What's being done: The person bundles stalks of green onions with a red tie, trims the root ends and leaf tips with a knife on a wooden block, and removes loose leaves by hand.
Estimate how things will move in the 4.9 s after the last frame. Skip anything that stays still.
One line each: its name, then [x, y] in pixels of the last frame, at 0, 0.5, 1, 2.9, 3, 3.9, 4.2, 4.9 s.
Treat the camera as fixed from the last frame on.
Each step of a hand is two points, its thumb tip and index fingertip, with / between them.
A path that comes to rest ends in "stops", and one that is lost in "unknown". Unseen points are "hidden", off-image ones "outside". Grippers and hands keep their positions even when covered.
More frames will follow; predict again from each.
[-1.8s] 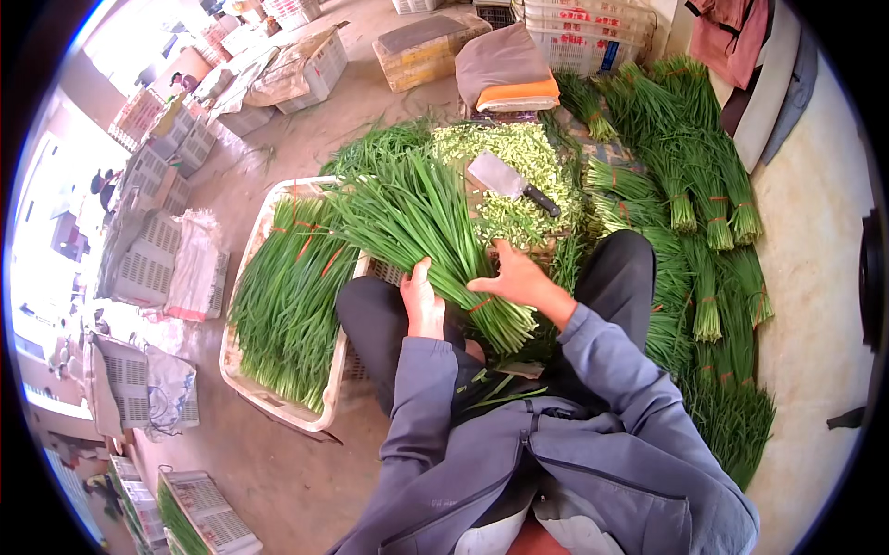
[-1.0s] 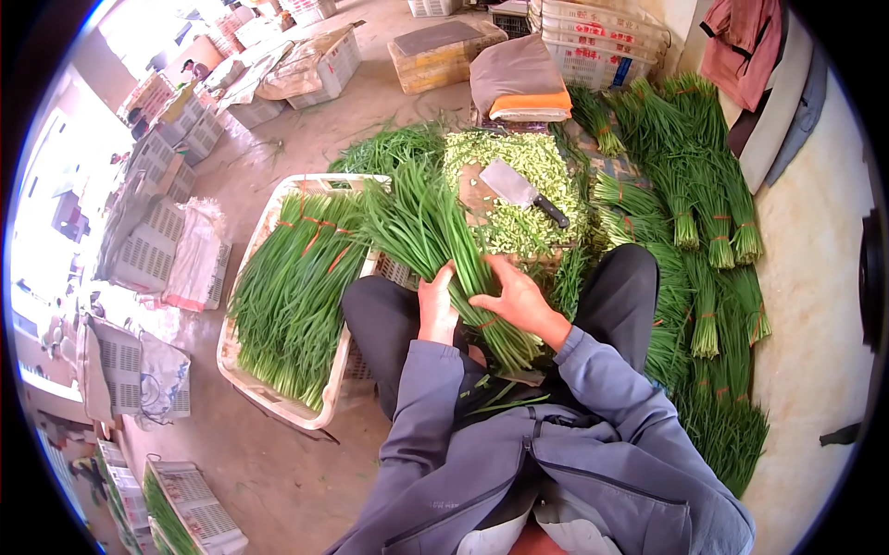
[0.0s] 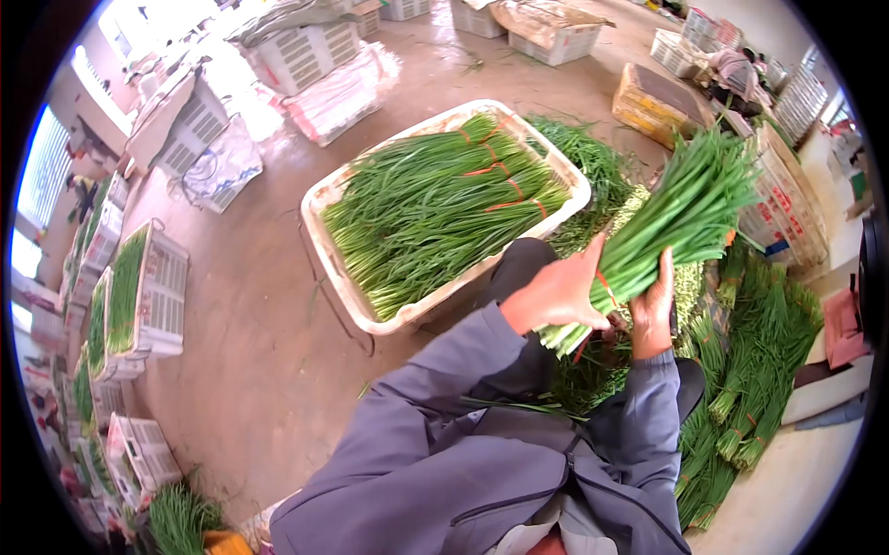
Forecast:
green onion bundle with red tie: [653, 243] [430, 249] [464, 234] [455, 218] stops
green onion bundle with red tie: hidden hidden hidden [685, 332] [664, 324] [594, 286] [595, 261] [585, 262]
cleaver with black handle: [665, 279] [665, 279] [665, 279] [665, 279] [665, 279] [715, 308] [711, 300] [679, 316]
left hand: [602, 321]/[596, 235] [409, 300]/[406, 250] [386, 302]/[397, 257] [677, 380]/[739, 335] [674, 369]/[723, 321] [607, 298]/[627, 243] [633, 303]/[642, 243] [626, 304]/[634, 272]
right hand: [665, 246]/[648, 227] [494, 250]/[493, 244] [564, 323]/[554, 310] [718, 395]/[686, 381] [713, 374]/[686, 366] [694, 348]/[694, 349] [683, 333]/[689, 332] [656, 343]/[663, 345]

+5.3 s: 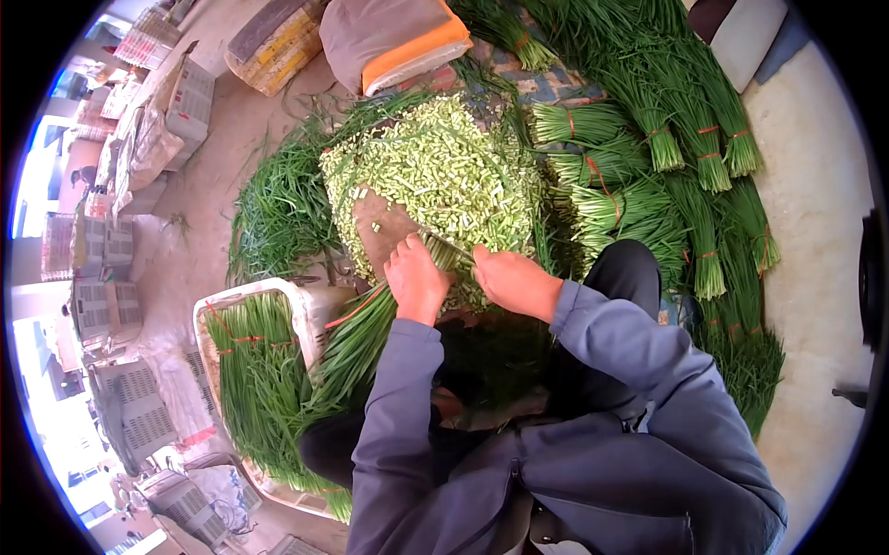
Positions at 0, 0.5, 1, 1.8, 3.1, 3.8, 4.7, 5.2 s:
green onion bundle with red tie: [371, 319] [364, 324] [360, 317] [308, 442] [375, 321] [365, 324] [393, 315] [399, 319]
cleaver with black handle: [458, 250] [463, 256] [442, 223] [455, 344] stops
left hand: [450, 273]/[418, 244] [443, 268]/[419, 245] [442, 266]/[413, 231] [365, 498]/[252, 516] [379, 339]/[390, 306] [372, 343]/[388, 310] [435, 337]/[423, 311] [443, 347]/[430, 320]
right hand: [481, 275]/[489, 266] [494, 276]/[494, 270] [467, 231]/[465, 224] [391, 405]/[351, 443] [391, 333]/[403, 314] [406, 359]/[415, 345] [355, 226]/[367, 211] [385, 291]/[372, 267]

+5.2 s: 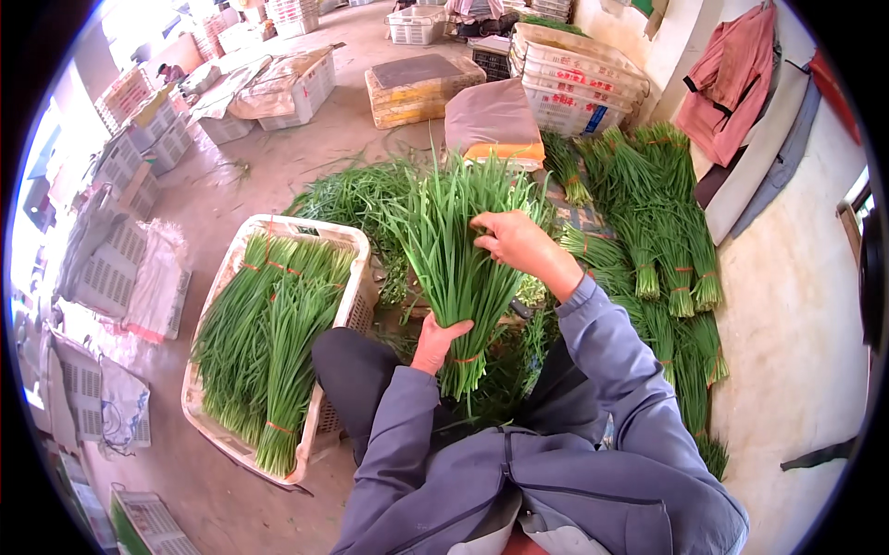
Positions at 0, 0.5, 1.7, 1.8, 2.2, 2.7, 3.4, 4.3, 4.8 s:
green onion bundle with red tie: [458, 277] [467, 276] [472, 277] [478, 277] [466, 276] [463, 277] [468, 285] [462, 280] [432, 288]
left hand: [468, 323]/[464, 303] [470, 326]/[465, 306] [476, 326]/[466, 308] [478, 323]/[468, 306] [469, 316]/[451, 302] [469, 314]/[454, 301] [430, 284]/[449, 281] [450, 282]/[461, 272] [421, 294]/[441, 283]
right hand: [478, 239]/[474, 225] [523, 192]/[521, 191] [507, 270]/[496, 268] [494, 309]/[484, 298] [438, 299]/[441, 287] [482, 359]/[478, 348] [480, 314]/[484, 293] [486, 306]/[478, 287] [457, 315]/[461, 304]

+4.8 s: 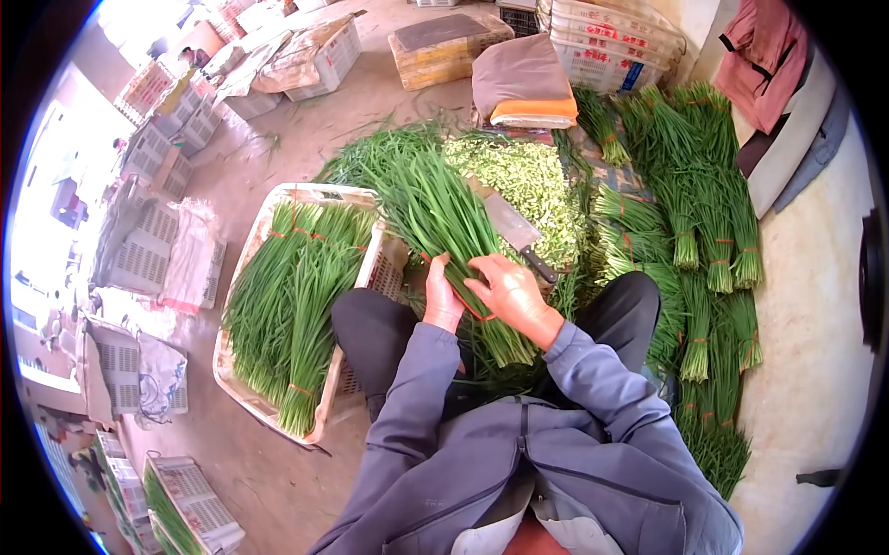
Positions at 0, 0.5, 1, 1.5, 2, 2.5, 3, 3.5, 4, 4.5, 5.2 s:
green onion bundle with red tie: [451, 250] [434, 250] [437, 250] [432, 248] [435, 252] [441, 246] [445, 255] [441, 253] [459, 261] [456, 256] [452, 258]
left hand: [442, 255]/[463, 244] [437, 260]/[444, 244] [435, 258]/[436, 242] [435, 258]/[433, 243] [435, 258]/[427, 242] [447, 262]/[436, 243] [431, 261]/[443, 244] [430, 265]/[450, 251] [459, 265]/[466, 251] [460, 267]/[462, 247] [432, 257]/[446, 241]
right hand: [474, 278]/[478, 266] [460, 269]/[467, 255] [475, 310]/[474, 305] [453, 281]/[459, 264] [485, 393]/[477, 386] [452, 232]/[455, 223] [598, 204]/[594, 206] [457, 291]/[458, 278] [475, 272]/[477, 267] [467, 254]/[468, 245] [549, 254]/[550, 249]

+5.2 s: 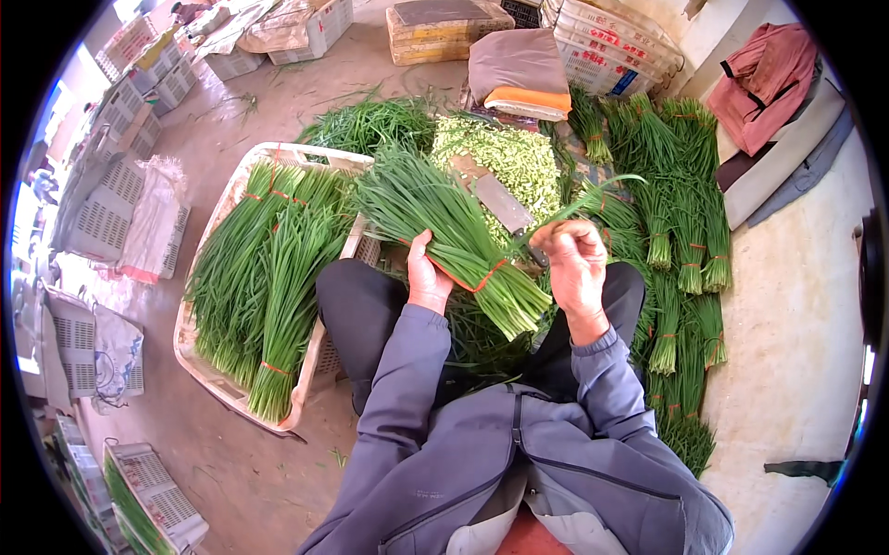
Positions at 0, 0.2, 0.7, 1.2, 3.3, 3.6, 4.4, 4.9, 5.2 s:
green onion bundle with red tie: [447, 233] [435, 237] [437, 231] [429, 228] [465, 228] [456, 225] [461, 232] [459, 230] [466, 234]
left hand: [427, 230]/[441, 215] [421, 235]/[433, 221] [426, 234]/[441, 220] [427, 230]/[443, 215] [437, 232]/[459, 222] [444, 244]/[439, 232] [455, 253]/[453, 241] stops
right hand: [567, 234]/[568, 230] [556, 265]/[550, 260] [465, 258]/[465, 250] [496, 260]/[494, 259] [478, 255]/[487, 226] [471, 263]/[494, 224] [480, 215]/[493, 193] [511, 205]/[503, 208] [484, 227]/[481, 217]

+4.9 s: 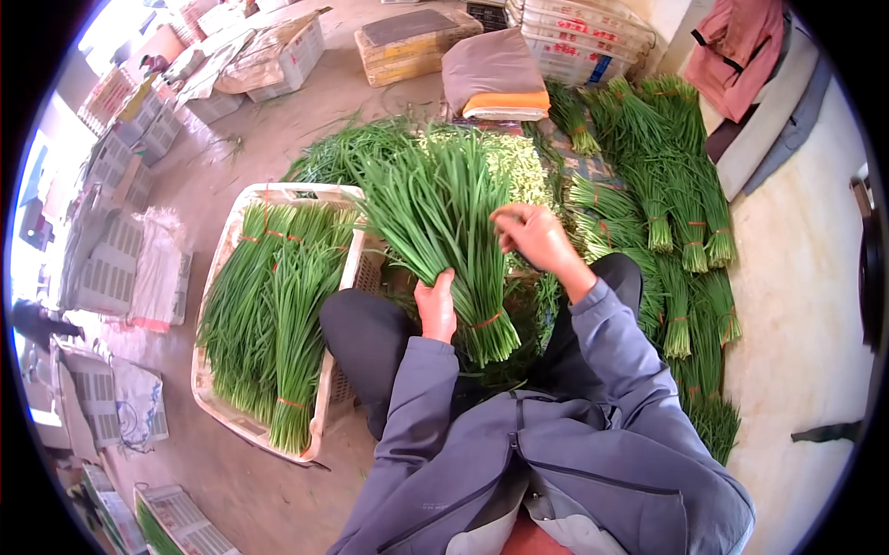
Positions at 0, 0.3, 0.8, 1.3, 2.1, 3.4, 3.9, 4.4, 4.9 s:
green onion bundle with red tie: [453, 247] [460, 250] [452, 256] [434, 259] [433, 258] [447, 249] [454, 253] [466, 259] [473, 258]
left hand: [449, 271]/[444, 259] [449, 271]/[446, 258] [441, 269]/[439, 256] [426, 269]/[426, 263] [425, 268]/[425, 261] [444, 272]/[437, 258] [455, 274]/[448, 260] [462, 277]/[456, 265] [466, 279]/[460, 265]
right hand: [499, 216]/[492, 221] [475, 242]/[472, 232] [494, 243]/[495, 245] [486, 263]/[486, 259] [455, 285]/[456, 280] [457, 266]/[475, 240] [468, 275]/[475, 274] [455, 229]/[452, 229] [446, 221]/[443, 220]

